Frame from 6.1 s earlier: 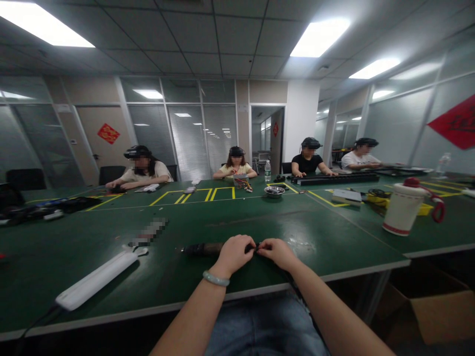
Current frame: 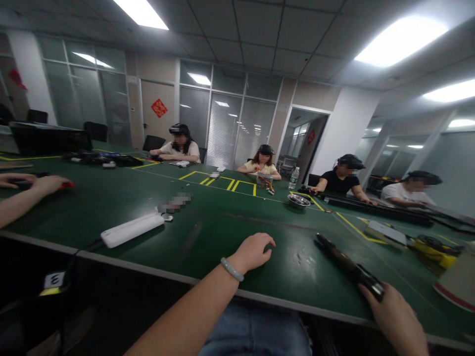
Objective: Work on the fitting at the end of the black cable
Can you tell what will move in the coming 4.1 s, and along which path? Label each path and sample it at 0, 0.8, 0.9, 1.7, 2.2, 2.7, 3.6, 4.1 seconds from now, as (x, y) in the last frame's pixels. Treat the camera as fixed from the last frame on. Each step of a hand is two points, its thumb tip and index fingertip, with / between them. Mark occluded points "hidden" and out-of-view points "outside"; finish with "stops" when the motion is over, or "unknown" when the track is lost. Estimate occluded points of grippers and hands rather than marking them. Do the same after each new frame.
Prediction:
black cable with brown and brass handle: (350, 266) (232, 245) stops
left hand: (271, 251)/(276, 247) (271, 248)/(274, 247) (273, 254)/(272, 254) (267, 250)/(272, 250) (271, 252)/(268, 254) (271, 256)/(270, 256) (270, 256)/(271, 254) (270, 254)/(273, 252)
right hand: (366, 285)/(373, 279) (279, 273)/(278, 254) (288, 280)/(288, 264) (283, 248)/(286, 254) (282, 259)/(285, 263) (281, 265)/(283, 266) (274, 261)/(278, 261) (276, 260)/(279, 261)

